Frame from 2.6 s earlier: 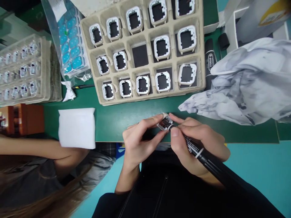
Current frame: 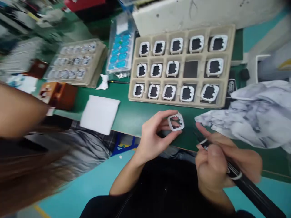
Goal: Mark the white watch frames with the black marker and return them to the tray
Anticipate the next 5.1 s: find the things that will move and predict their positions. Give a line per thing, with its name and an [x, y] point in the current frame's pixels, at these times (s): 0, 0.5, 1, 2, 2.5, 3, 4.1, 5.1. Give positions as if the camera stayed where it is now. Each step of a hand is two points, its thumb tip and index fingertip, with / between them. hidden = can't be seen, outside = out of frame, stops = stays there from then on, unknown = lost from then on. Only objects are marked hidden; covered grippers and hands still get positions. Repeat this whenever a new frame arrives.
black marker: [236, 176] [224, 166] [225, 166] [223, 166] [238, 174] hidden hidden [218, 165]
white watch frame: [176, 122] [181, 128] [182, 128] [182, 128] [183, 128] [195, 69] [193, 71] [193, 71]
white watch frame: [215, 67] [215, 67] [215, 67] [215, 67] [215, 67] [215, 67] [182, 122] [184, 129]
left hand: [180, 131]/[178, 113] [184, 137]/[183, 120] [183, 136]/[184, 121] [182, 136]/[184, 122] [191, 141]/[182, 119] [195, 78]/[195, 62] [184, 127]/[185, 111] [184, 134]/[188, 121]
right hand: [204, 144]/[206, 157] [192, 136]/[194, 141] [189, 134]/[196, 139] [191, 134]/[195, 138] [201, 142]/[206, 155] unknown

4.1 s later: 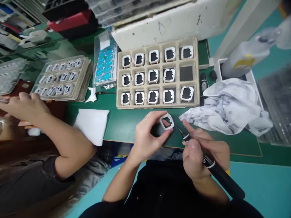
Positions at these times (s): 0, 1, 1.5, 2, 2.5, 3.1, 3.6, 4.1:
black marker: hidden [193, 146] [194, 148] [196, 146] [198, 146] [199, 149] [207, 145] [207, 147]
white watch frame: [167, 122] [169, 127] [169, 127] [169, 127] stops
left hand: [169, 126]/[166, 111] [170, 132]/[171, 120] [169, 133]/[171, 120] [172, 134]/[168, 120] [170, 133]/[169, 120] [170, 133]/[169, 120] [176, 136]/[170, 120] [178, 137]/[170, 120]

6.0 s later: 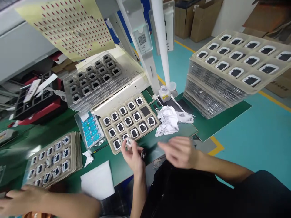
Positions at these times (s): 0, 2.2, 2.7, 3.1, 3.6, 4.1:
white watch frame: [129, 143] [145, 133] [145, 134] [145, 133] [150, 131] [155, 129]
stained white cloth: [170, 120] [177, 115] [175, 115] [173, 116] [171, 119] [168, 124]
left hand: [134, 140]/[127, 140] [151, 135]/[143, 129] [150, 136]/[142, 130] [150, 135]/[143, 129] [156, 134]/[148, 126] [159, 132]/[154, 124]
right hand: [165, 146]/[154, 143] [168, 87]/[180, 76] [162, 85]/[170, 84] unknown

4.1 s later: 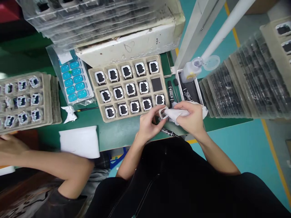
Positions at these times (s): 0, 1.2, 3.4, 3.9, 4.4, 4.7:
white watch frame: [163, 113] [164, 116] [144, 113] [142, 113] [144, 113] [146, 109]
stained white cloth: [181, 113] [180, 115] [186, 108] stops
left hand: [166, 117]/[164, 107] [171, 124]/[164, 110] [154, 113]/[142, 104] [153, 114]/[141, 105] [152, 115]/[140, 108] [155, 112]/[141, 104]
right hand: [166, 110]/[172, 112] [169, 111]/[174, 119] unknown

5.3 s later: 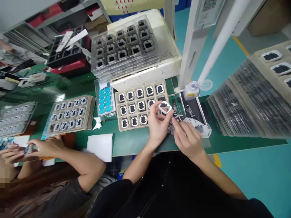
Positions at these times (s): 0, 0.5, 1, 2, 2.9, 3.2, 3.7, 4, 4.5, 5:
black marker: [178, 119] [187, 129] [183, 134] [180, 137] [179, 139] [179, 140] [181, 143] [181, 145] [181, 143] [180, 143]
white watch frame: [165, 108] [163, 101] stops
white watch frame: [121, 97] [121, 97] [122, 96] [150, 119] [158, 124] [158, 124] stops
left hand: [176, 110]/[165, 103] [165, 105]/[164, 94] [122, 98]/[122, 95] [159, 127]/[150, 116] [163, 129]/[157, 121] [163, 129]/[157, 121] [162, 130]/[158, 122] [163, 130]/[158, 122] stops
right hand: [178, 127]/[170, 117] [176, 125]/[179, 120] [174, 130]/[171, 124] [163, 127]/[166, 121] [160, 125]/[161, 127] [160, 126]/[161, 127] unknown

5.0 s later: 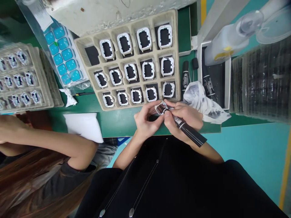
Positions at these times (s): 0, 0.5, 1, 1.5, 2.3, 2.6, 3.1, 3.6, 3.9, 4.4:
black marker: [185, 127] [187, 127] [186, 127] [192, 130] [195, 132] [195, 132] [189, 130] [193, 128] [186, 124] [184, 125]
white watch frame: [161, 108] [162, 108] [161, 109] [161, 110] [81, 50] [87, 50] stops
white watch frame: [106, 49] [106, 49] [106, 49] [106, 49] [106, 49] [106, 49] [106, 49] [151, 100] [160, 105] [161, 106]
left hand: [167, 114]/[160, 102] [166, 113]/[160, 102] [166, 113]/[160, 102] [171, 120]/[159, 103] [105, 66]/[80, 38] [108, 56]/[91, 34] [120, 63]/[109, 43] [161, 111]/[151, 91] [165, 110]/[160, 98] [165, 110]/[160, 100]
right hand: [164, 112]/[165, 119] [165, 111]/[168, 118] [165, 109]/[168, 117] [168, 115]/[171, 122] [176, 118]/[183, 116] [176, 117]/[182, 115] [172, 115]/[176, 116] [176, 116]/[184, 113] [167, 112]/[170, 113] [165, 111]/[167, 112]

